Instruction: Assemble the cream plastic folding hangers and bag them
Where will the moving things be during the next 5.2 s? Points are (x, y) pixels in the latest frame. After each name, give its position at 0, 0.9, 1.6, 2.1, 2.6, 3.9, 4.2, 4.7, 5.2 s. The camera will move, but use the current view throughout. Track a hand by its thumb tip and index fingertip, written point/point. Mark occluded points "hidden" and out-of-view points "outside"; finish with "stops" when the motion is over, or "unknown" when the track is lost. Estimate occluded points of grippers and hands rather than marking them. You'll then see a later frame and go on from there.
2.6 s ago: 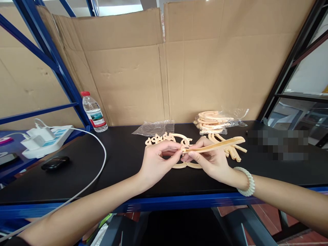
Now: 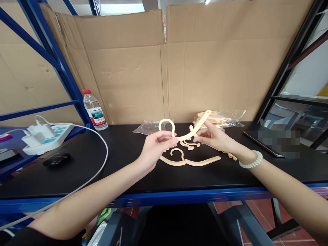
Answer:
cream plastic hanger hook: (169, 122) (186, 119) (191, 117) (184, 139) stops
cream plastic hanger arm: (196, 128) (209, 129) (209, 131) (207, 138) (201, 137) (197, 138) stops
cream plastic hanger arm: (195, 134) (197, 157) (168, 137) (164, 141) (163, 144) (164, 148) (161, 145) (162, 147) (164, 148)
left hand: (180, 140)/(177, 136) (186, 145)/(176, 140) (170, 135)/(172, 136) (174, 139)/(167, 138) (182, 149)/(174, 148) (182, 156)/(180, 154) (179, 153)/(177, 150) (178, 155)/(178, 153) (184, 157)/(181, 153)
right hand: (195, 139)/(195, 128) (184, 133)/(186, 137) (188, 131)/(188, 135) (187, 145)/(186, 140) (185, 148)/(186, 148) (183, 151)/(183, 150) (185, 152)/(183, 150) stops

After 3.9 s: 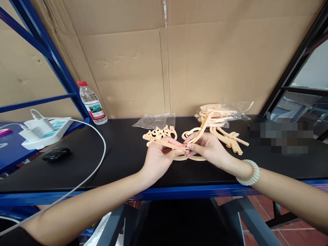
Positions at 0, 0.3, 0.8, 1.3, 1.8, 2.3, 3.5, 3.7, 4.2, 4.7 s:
cream plastic hanger hook: (189, 133) (187, 134) (188, 134) (189, 133) (189, 134) (189, 124) (196, 142) (196, 148) stops
cream plastic hanger arm: (201, 132) (203, 131) (202, 132) (201, 131) (201, 134) (201, 132) (208, 156) (208, 167) (207, 166) (205, 160)
cream plastic hanger arm: (166, 143) (162, 139) (163, 142) (166, 142) (162, 145) (161, 140) (170, 161) (170, 167) (170, 163) (176, 160)
left hand: (185, 151)/(183, 148) (182, 148)/(179, 145) (181, 150)/(180, 148) (187, 152)/(184, 148) (185, 150)/(180, 151) (185, 145)/(176, 144) (160, 156)/(163, 156) (159, 160)/(160, 165) (160, 160)/(162, 160) (169, 157)/(172, 157)
right hand: (186, 146)/(186, 145) (188, 147)/(186, 145) (187, 151)/(185, 149) (186, 149)/(187, 147) (185, 153)/(186, 148) (191, 145)/(188, 138) (211, 146)/(207, 138) (214, 161)/(215, 160) (210, 165)/(209, 160) (205, 149)/(199, 150)

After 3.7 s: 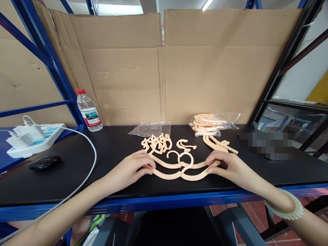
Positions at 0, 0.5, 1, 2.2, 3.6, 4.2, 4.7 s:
cream plastic hanger hook: (189, 156) (189, 156) (188, 154) (177, 155) stops
cream plastic hanger arm: (200, 176) (200, 175) (198, 168) (198, 166) stops
cream plastic hanger arm: (164, 176) (165, 171) (170, 170) (167, 168) stops
cream plastic hanger hook: (181, 142) (181, 142) (181, 142) (181, 142) (180, 137) (164, 136) (163, 138)
left hand: (153, 169)/(154, 174) (154, 169)/(156, 169) (163, 165)/(166, 166) (159, 146)/(164, 144) (169, 150)/(170, 149) (170, 140)/(169, 145) (169, 142)/(167, 149)
right hand: (205, 170)/(207, 168) (202, 174)/(201, 168) (198, 157)/(192, 158) (201, 141)/(201, 144) (188, 141)/(188, 141) (200, 134)/(199, 135) (208, 144)/(215, 145)

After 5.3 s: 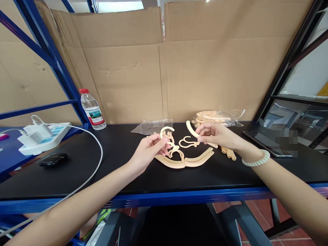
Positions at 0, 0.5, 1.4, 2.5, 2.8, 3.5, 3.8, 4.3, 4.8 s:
cream plastic hanger hook: (164, 134) (157, 131) (160, 129) (168, 135) (169, 139) (167, 141) (171, 136) (170, 142) (171, 137)
cream plastic hanger arm: (198, 136) (190, 144) (196, 140) (202, 144) (207, 141) stops
left hand: (170, 137)/(169, 144) (164, 131)/(160, 141) (173, 143)/(172, 140) (179, 149)/(180, 147) (179, 150)/(179, 149) (175, 151)/(181, 148) (177, 150)/(184, 148) (178, 152)/(183, 151) (179, 152)/(179, 152)
right hand: (197, 140)/(197, 136) (192, 147)/(189, 145) (192, 145)/(191, 142) (180, 154)/(183, 150) (186, 152)/(186, 147) (185, 153)/(187, 148) (184, 153)/(187, 149) (186, 152)/(189, 148) (186, 153)/(191, 149)

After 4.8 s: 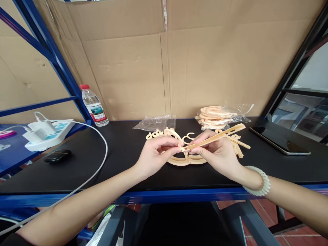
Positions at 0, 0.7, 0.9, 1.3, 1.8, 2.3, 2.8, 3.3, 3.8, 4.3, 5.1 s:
cream plastic hanger hook: (175, 134) (175, 135) (176, 135) (177, 136) (179, 136) (180, 133) (180, 129) stops
cream plastic hanger arm: (216, 137) (216, 140) (216, 140) (216, 140) (213, 139) (209, 134) (207, 132) (209, 133) (208, 132) (204, 136) (211, 140)
cream plastic hanger arm: hidden hidden hidden hidden hidden hidden hidden hidden hidden (224, 138) (201, 140)
left hand: (182, 150)/(183, 149) (183, 151)/(183, 151) (182, 151)/(184, 151) (184, 152)/(185, 152) (182, 150)/(186, 148) (183, 149)/(185, 147) (187, 146)/(189, 145) (189, 146)/(189, 142) (190, 148)/(187, 145) stops
right hand: (191, 150)/(195, 147) (191, 152)/(195, 148) (190, 152)/(194, 150) (189, 153)/(194, 150) (188, 151)/(193, 148) (188, 146)/(194, 142) (190, 143)/(195, 140) (190, 143)/(196, 140) (190, 146)/(193, 143) (216, 137)/(224, 138) (194, 142)/(193, 147)

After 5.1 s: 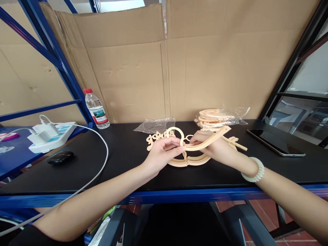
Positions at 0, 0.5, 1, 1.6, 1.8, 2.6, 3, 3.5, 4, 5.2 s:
cream plastic hanger hook: (178, 131) (177, 129) (184, 124) (200, 111) (198, 113) (192, 123) (196, 124) (197, 120) (194, 126) (193, 137)
cream plastic hanger arm: (208, 141) (207, 140) (216, 132) (218, 127) (215, 128) (215, 133) (220, 136) (213, 133) (209, 136) (212, 138)
cream plastic hanger arm: (199, 141) (198, 142) (184, 146) (165, 142) (172, 141) (173, 143) (167, 138) (163, 139) (163, 144) (165, 145)
left hand: (187, 149)/(185, 147) (186, 146)/(184, 141) (185, 147)/(183, 129) (180, 143)/(180, 138) (184, 147)/(186, 136) (180, 145)/(178, 139) (188, 144)/(186, 144) (183, 143)/(179, 142) (185, 151)/(183, 147) (182, 153)/(184, 151)
right hand: (192, 144)/(192, 148) (181, 149)/(183, 144) (188, 141)/(188, 135) (195, 134)/(194, 132) (194, 138)/(192, 136) (190, 142)/(189, 139) (190, 140)/(188, 138) (193, 145)/(194, 145) (193, 151)/(191, 147) (191, 156)/(189, 154)

